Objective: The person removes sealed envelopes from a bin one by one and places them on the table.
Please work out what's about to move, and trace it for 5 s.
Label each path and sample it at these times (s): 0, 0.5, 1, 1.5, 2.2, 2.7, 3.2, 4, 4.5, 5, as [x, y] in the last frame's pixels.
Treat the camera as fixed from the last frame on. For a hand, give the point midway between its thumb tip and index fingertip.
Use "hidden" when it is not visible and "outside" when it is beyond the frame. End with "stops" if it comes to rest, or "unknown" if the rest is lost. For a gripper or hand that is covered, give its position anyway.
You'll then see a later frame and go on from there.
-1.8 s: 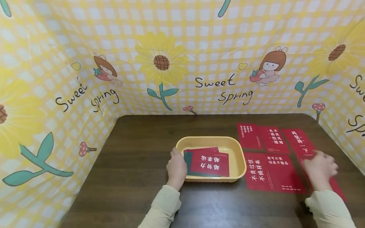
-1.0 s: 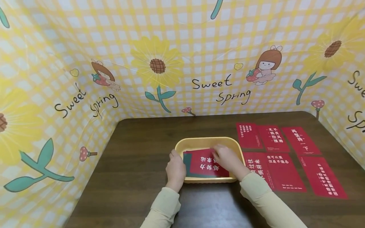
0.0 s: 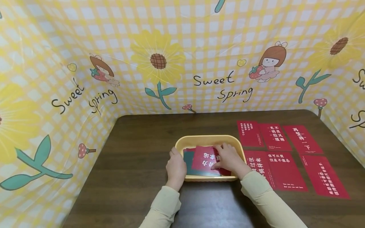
red envelope with large white characters: [211, 161] [211, 157] [229, 137] [257, 148] [282, 196] [301, 213] stops
left hand: [173, 155] [173, 154] [173, 154] [173, 155] [173, 155] [173, 154] [173, 154] [173, 154] [181, 148] [191, 157]
right hand: [205, 156] [206, 153] [226, 134] [255, 143] [275, 180] [290, 194] [280, 164] [235, 149] stops

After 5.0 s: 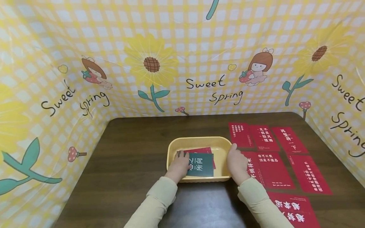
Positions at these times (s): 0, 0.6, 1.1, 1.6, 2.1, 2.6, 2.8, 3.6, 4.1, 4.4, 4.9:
green envelope with four large characters: [196, 165] [200, 165] [200, 161] [168, 119] [159, 136] stops
red envelope with two lines of text: [196, 152] [196, 152] [196, 152] [196, 152] [196, 152] [196, 152] [196, 152] [196, 152] [203, 160] stops
left hand: [184, 159] [184, 162] [183, 152] [155, 130] [143, 143] [144, 146] [144, 146] [184, 143] [185, 160] stops

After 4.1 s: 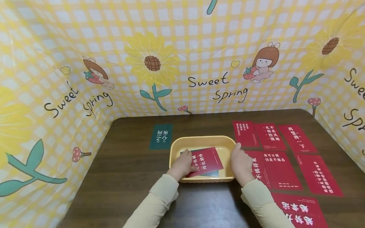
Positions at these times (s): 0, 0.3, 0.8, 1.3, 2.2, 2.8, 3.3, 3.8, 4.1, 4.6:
red envelope with two lines of text: [203, 162] [202, 162] [203, 161] [203, 157] [168, 133] [157, 162] [158, 165] [159, 169] stops
left hand: [188, 160] [188, 161] [188, 160] [189, 153] [153, 136] [142, 163] [145, 168] [145, 175] [144, 174] [151, 162]

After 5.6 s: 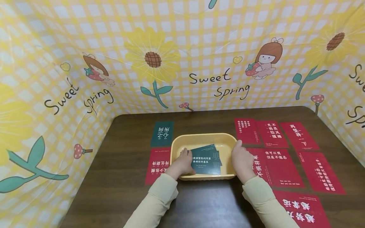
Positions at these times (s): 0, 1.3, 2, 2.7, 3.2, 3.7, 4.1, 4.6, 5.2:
green envelope with small text and pattern: [201, 161] [204, 161] [205, 161] [151, 127] [140, 137] stops
left hand: [187, 160] [188, 156] [189, 154] [137, 135] [126, 141] [125, 145] [126, 147] [134, 140] [193, 156]

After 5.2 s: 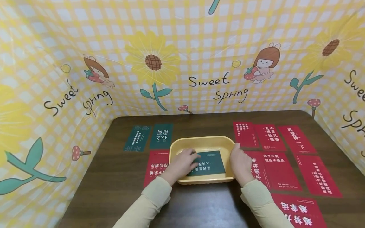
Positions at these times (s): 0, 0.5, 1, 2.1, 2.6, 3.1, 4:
green envelope with two lines of text: [205, 163] [205, 163] [205, 163] [205, 164] [203, 156] [176, 146] [131, 166]
left hand: [192, 159] [195, 166] [195, 163] [192, 163] [187, 150] [160, 145] [114, 169]

